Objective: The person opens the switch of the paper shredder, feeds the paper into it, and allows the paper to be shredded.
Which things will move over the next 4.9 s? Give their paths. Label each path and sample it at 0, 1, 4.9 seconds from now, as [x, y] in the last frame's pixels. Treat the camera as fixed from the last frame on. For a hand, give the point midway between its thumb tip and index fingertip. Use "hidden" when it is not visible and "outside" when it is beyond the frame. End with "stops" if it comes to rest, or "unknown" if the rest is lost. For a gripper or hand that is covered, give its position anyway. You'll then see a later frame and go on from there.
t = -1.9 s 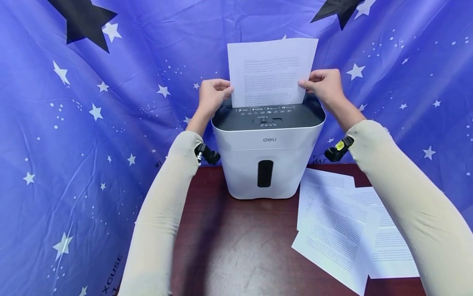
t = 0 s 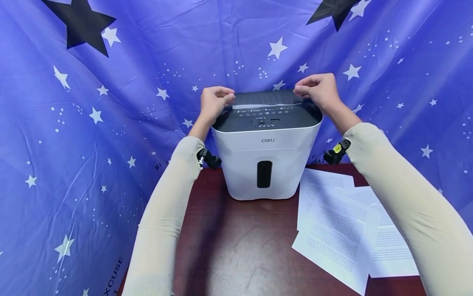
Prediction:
left hand: [240, 93] [253, 96] [312, 224]
right hand: [301, 87] [312, 86] unknown

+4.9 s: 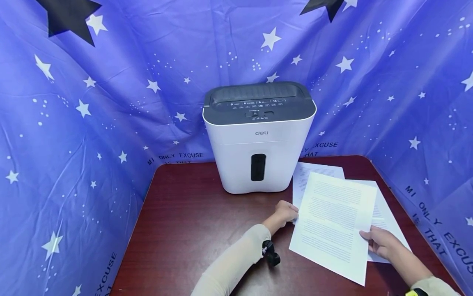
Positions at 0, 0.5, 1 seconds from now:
printed paper sheet: [334, 224] [339, 212] hidden
left hand: [305, 216] [312, 203] unknown

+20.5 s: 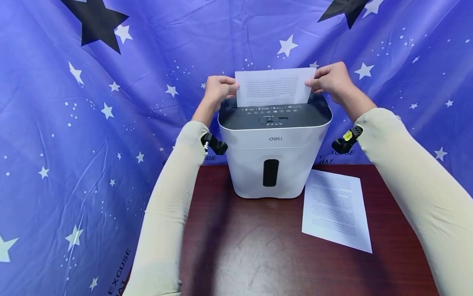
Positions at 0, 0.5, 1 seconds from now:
printed paper sheet: [274, 88] [274, 95] [274, 102]

